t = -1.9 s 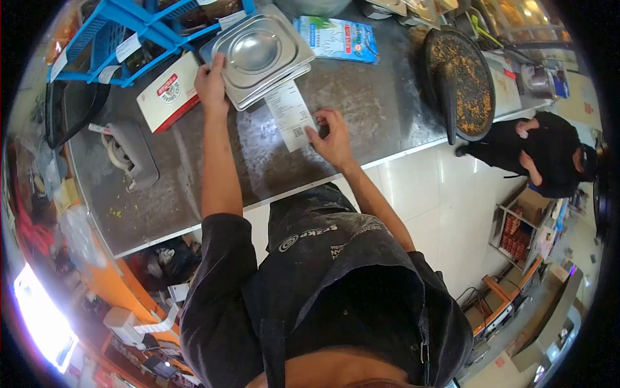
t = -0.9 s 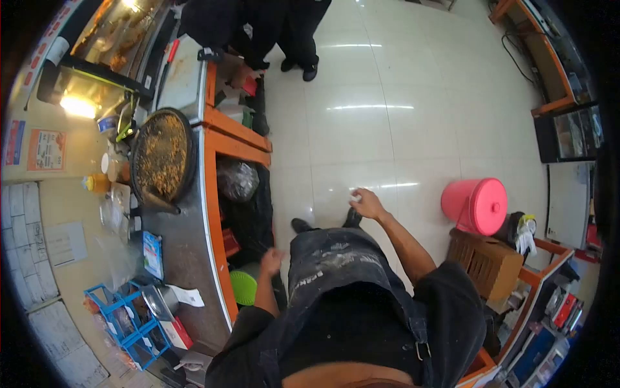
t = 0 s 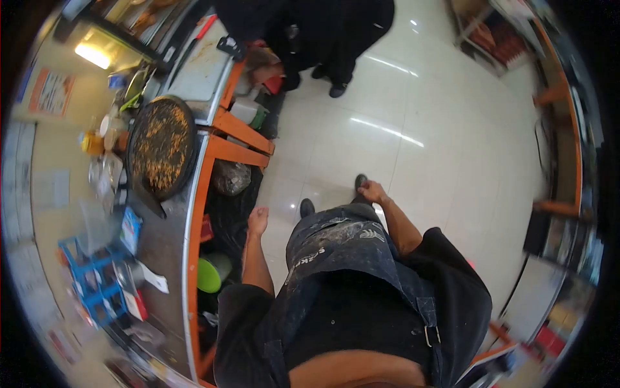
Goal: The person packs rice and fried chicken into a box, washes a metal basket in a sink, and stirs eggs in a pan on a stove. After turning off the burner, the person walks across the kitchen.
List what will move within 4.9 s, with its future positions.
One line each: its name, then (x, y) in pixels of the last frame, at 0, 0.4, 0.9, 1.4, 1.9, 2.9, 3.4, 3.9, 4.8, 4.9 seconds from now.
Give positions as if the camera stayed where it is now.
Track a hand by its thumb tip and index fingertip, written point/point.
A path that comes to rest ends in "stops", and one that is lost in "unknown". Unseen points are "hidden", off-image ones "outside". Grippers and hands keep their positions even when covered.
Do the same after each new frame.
left hand: (266, 208)/(264, 209) (327, 259)/(331, 268) (335, 206)/(330, 209) (375, 174)/(370, 179) (337, 174)/(335, 180) (389, 74)/(385, 80) (369, 4)/(369, 9) (315, 7)/(315, 12) (270, 46)/(266, 49) (270, 41)/(267, 44)
right hand: (358, 188)/(362, 187) (401, 172)/(404, 171) (436, 182)/(438, 181) (446, 148)/(452, 150) (392, 133)/(391, 130) (413, 57)/(417, 65) (417, 34)/(418, 36) (372, 6)/(373, 8) (266, 43)/(261, 47) (264, 48)/(260, 52)

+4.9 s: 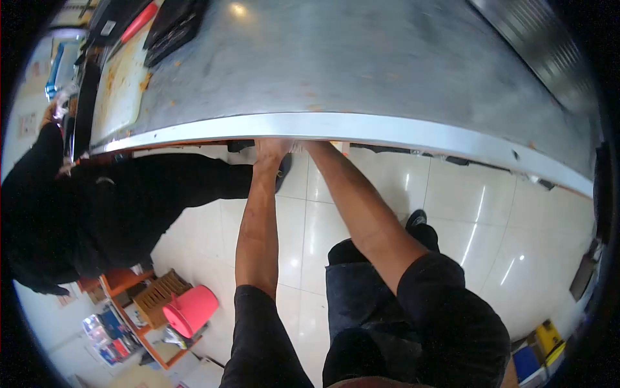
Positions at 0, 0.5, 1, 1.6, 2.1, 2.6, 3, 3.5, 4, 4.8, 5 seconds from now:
red and white takeaway box: hidden (225, 159) (512, 358) hidden hidden hidden hidden hidden hidden hidden hidden
left hand: (288, 122)/(284, 118) (261, 192)/(262, 188) outside unknown
right hand: (274, 113)/(286, 101) (279, 105)/(287, 105) (527, 321)/(495, 318) unknown

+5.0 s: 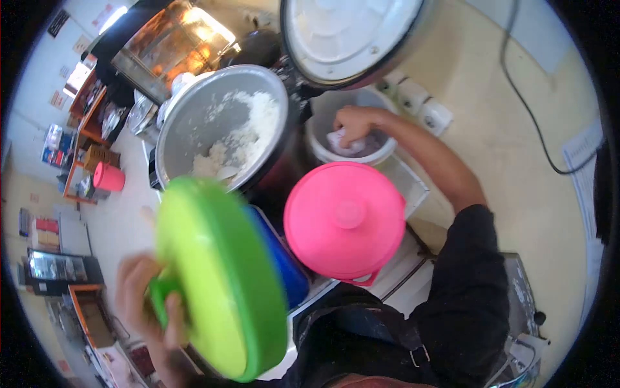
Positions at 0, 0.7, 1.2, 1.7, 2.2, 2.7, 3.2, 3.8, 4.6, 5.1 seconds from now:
red and white takeaway box: (173, 217) (173, 217) (173, 217) (163, 212) (114, 215) (100, 144) (127, 95) (136, 85) stops
paper-wrapped rice portion: (346, 142) (454, 249) (379, 335) (184, 351) (115, 220) (111, 166) (128, 102) (141, 92) hidden hidden
green round lid: (221, 276) (373, 115) (346, 125) (346, 125) (346, 125) hidden hidden hidden hidden hidden
clear plastic glove: hidden hidden hidden hidden hidden hidden (114, 70) (129, 60) (114, 62) (102, 75)
left hand: (176, 292)/(155, 268) (381, 107)/(374, 89) (190, 289)/(183, 269) (156, 222)/(145, 218) (97, 206)/(97, 202) (90, 141)/(92, 138) (119, 86)/(122, 84) (136, 67)/(136, 64) (119, 66)/(119, 65) (116, 81)/(116, 80)
right hand: (346, 144)/(345, 135) (470, 256)/(464, 232) (349, 382)/(352, 329) (142, 357)/(144, 328) (90, 219)/(94, 210) (96, 161)/(99, 156) (116, 99)/(119, 96) (132, 81)/(133, 80) (130, 69)/(131, 69) (116, 79)/(119, 69)

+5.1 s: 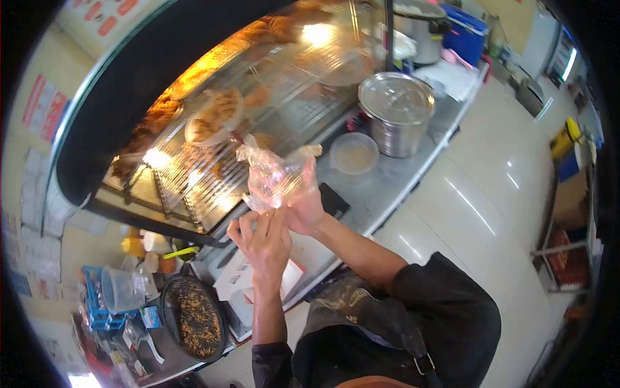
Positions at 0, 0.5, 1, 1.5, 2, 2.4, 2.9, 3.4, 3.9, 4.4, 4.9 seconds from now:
red and white takeaway box: (250, 278) (250, 278) (250, 278) (250, 278) (250, 278) (250, 278) (264, 280) (260, 292) (166, 355) (154, 343) (156, 343)
paper-wrapped rice portion: hidden hidden (271, 288) (271, 288) (271, 288) (271, 288) (271, 288) (256, 292) (169, 356) (159, 345) (161, 343)
fried chicken piece: hidden hidden hidden hidden hidden hidden (334, 53) (282, 280) (180, 338) (167, 335) (164, 337)
clear plastic glove: (277, 175) (323, 131) (396, 53) (370, 68) (328, 47) (326, 65) (323, 91) (240, 310) (148, 340) (141, 350) (145, 340)
sliding glass warmer door: (325, 73) (325, 73) (335, 70) (316, 94) (244, 126) stops
left hand: (284, 219)/(284, 210) (325, 173)/(329, 166) (246, 277)/(249, 276) (319, 357)/(318, 361) (318, 342)/(310, 343) (286, 343)/(286, 342) (252, 297)/(247, 297) (235, 307)/(233, 299) (160, 372)/(161, 369) (148, 352)/(144, 355) (148, 345)/(143, 341)
right hand: (309, 152)/(264, 157) (354, 116)/(325, 108) (387, 42)/(388, 33) (353, 53)/(355, 53) (315, 48)/(309, 49) (285, 53)/(281, 46) (297, 74)/(315, 56) (264, 308)/(243, 293) (163, 332)/(156, 317) (151, 346)/(148, 337) (146, 328)/(151, 314)

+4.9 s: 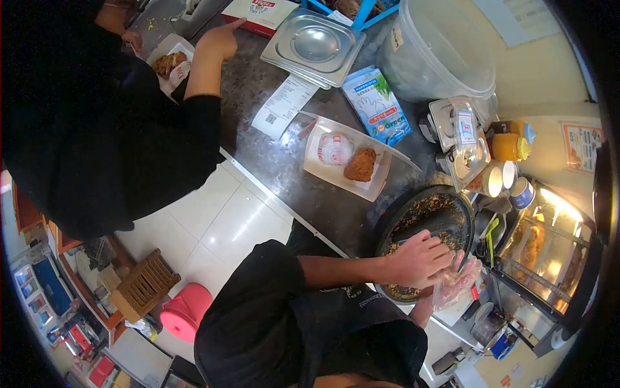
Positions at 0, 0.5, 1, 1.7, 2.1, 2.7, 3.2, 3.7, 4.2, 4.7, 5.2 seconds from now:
clear plastic glove: (456, 281) (456, 305) (449, 292) (447, 276) (448, 274) (496, 363) (503, 370) (519, 340) (513, 351) (479, 337) (479, 312)
left hand: (441, 279)/(446, 262) (445, 280)/(448, 290) (438, 294)/(452, 279) (443, 285)/(453, 269) (447, 269)/(453, 271) (480, 333)/(519, 298) (494, 341)/(510, 333) (506, 315)/(517, 310) (499, 329)/(514, 323) (473, 332)/(472, 324) (440, 329)/(446, 319)
right hand: (471, 278)/(475, 263) (466, 295)/(479, 286) (448, 289)/(464, 273) (435, 286)/(432, 270) (436, 305)/(437, 290) (498, 332)/(502, 331) (507, 331)/(514, 327) (508, 335)/(515, 330) (506, 341)/(508, 338) (473, 333)/(473, 316) (477, 302)/(478, 294)

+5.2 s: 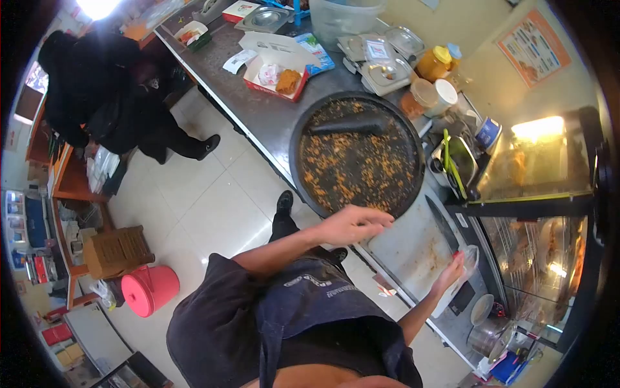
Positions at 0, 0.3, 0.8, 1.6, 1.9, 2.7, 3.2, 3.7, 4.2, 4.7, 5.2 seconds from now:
red and white takeaway box: (276, 72) (276, 72) (276, 72) (276, 69) (274, 73) (370, 131) (453, 252) (462, 270) (450, 261) (452, 257) (518, 362)
paper-wrapped rice portion: (269, 75) (269, 75) (269, 75) (271, 73) (271, 81) (358, 115) (438, 231) (446, 256) (435, 254) (437, 258) hidden
fried chicken piece: (288, 81) (288, 81) (288, 81) (289, 81) (289, 89) (369, 147) (434, 257) (449, 274) (433, 270) (463, 282) (502, 363)
clear plastic glove: (465, 264) (467, 267) (468, 252) hidden hidden (481, 258) (495, 295) (473, 285) (459, 272) (479, 293) outside
sliding glass warmer door: (526, 304) (526, 304) (526, 304) (526, 304) (526, 304) (526, 304) (526, 304) (526, 304) (526, 304) (526, 304) (539, 301)
left hand: (380, 230)/(390, 220) (280, 135)/(289, 131) (241, 101)/(249, 101) (255, 66)/(259, 60) (254, 69)/(258, 68) (346, 79)/(348, 81) (446, 199)/(446, 194) (449, 237)/(451, 231) (428, 239)/(431, 231) (437, 245)/(433, 230) (522, 348)/(526, 349)
right hand: (460, 258)/(461, 253) (463, 259)/(471, 267) (466, 248)/(478, 249) (391, 147)/(400, 146) (296, 75)/(300, 72) (416, 237)/(415, 237) (484, 292)/(480, 293) (452, 280)/(457, 271) (440, 271)/(441, 267) (464, 290)/(465, 285) (495, 385)/(497, 385)

